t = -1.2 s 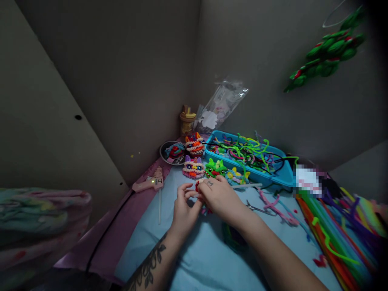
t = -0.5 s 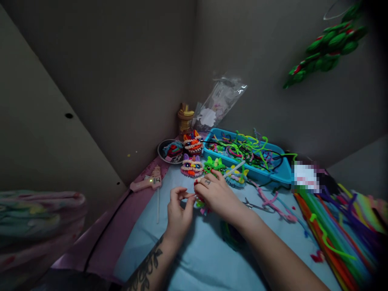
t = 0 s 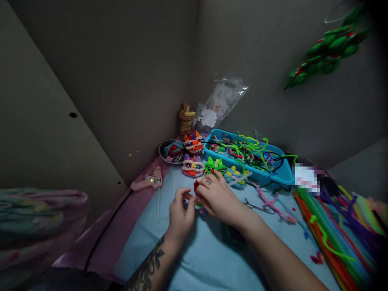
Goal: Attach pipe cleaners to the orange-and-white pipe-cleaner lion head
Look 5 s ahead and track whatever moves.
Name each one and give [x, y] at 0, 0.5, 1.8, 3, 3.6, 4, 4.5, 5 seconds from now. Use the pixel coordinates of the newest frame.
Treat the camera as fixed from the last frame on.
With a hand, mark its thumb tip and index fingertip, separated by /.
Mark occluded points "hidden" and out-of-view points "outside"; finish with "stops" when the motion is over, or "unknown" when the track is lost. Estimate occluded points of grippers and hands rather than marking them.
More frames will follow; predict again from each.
orange-and-white pipe-cleaner lion head: [199, 191] [199, 192] [207, 192] [205, 191] [257, 133] [286, 100] [275, 112] [260, 137]
left hand: [192, 197]/[190, 191] [194, 198]/[194, 193] [207, 204]/[205, 195] [191, 190]/[190, 187] [191, 189]/[188, 187] [194, 190]/[189, 186] [196, 192]/[191, 188] [248, 122]/[248, 109]
right hand: [198, 197]/[198, 195] [199, 197]/[196, 195] [222, 198]/[223, 201] [212, 179]/[210, 188] [270, 108]/[268, 103] [305, 67]/[312, 58] [300, 83]/[292, 77] [275, 103]/[281, 90]

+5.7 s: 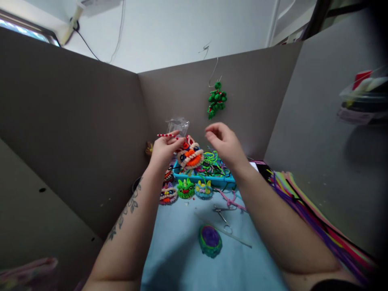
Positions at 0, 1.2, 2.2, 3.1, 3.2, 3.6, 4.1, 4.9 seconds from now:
orange-and-white pipe-cleaner lion head: [190, 156] [190, 175] [186, 175] [186, 176] [186, 176] [186, 175] [187, 178] [189, 179]
left hand: [186, 139]/[180, 132] [182, 156]/[177, 157] [178, 157]/[176, 160] [181, 159]/[178, 161] stops
right hand: [206, 136]/[206, 133] [189, 185]/[189, 176] [187, 181]/[186, 179] [185, 187]/[185, 183] [185, 187]/[184, 183] [187, 185]/[183, 185] stops

